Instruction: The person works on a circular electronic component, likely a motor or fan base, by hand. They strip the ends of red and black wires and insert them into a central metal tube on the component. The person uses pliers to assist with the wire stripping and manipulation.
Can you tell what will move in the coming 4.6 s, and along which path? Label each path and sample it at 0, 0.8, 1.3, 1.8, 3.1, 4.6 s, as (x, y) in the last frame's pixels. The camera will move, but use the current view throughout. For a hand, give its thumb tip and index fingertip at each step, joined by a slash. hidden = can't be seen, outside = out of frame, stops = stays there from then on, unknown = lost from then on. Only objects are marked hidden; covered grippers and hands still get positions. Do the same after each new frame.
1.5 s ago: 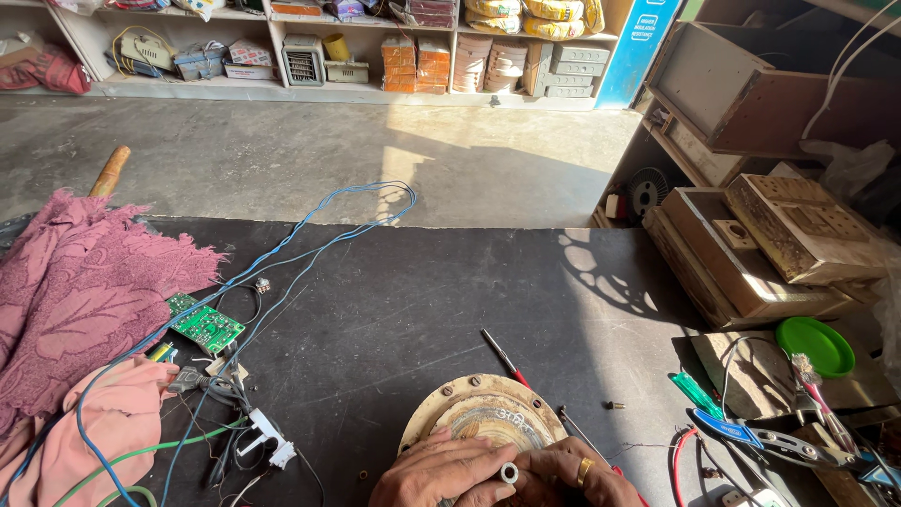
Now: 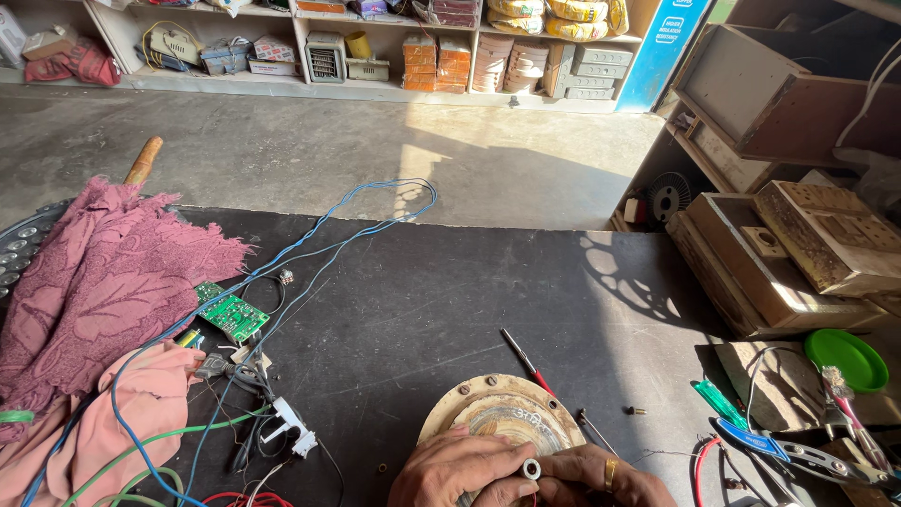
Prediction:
short red-handled screwdriver: (605, 442) (605, 442) (605, 442) (634, 460) (556, 416) (517, 377)
left hand: (526, 480)/(527, 460) (534, 480)/(538, 457) (517, 483)/(518, 448) (526, 485)/(526, 456) (531, 478)/(541, 468) (552, 500)/(557, 480)
right hand: (554, 469)/(548, 460) (547, 471)/(550, 456) (638, 442)/(636, 435) (630, 474)/(637, 459) (607, 438)/(604, 414) (538, 396)/(546, 394)

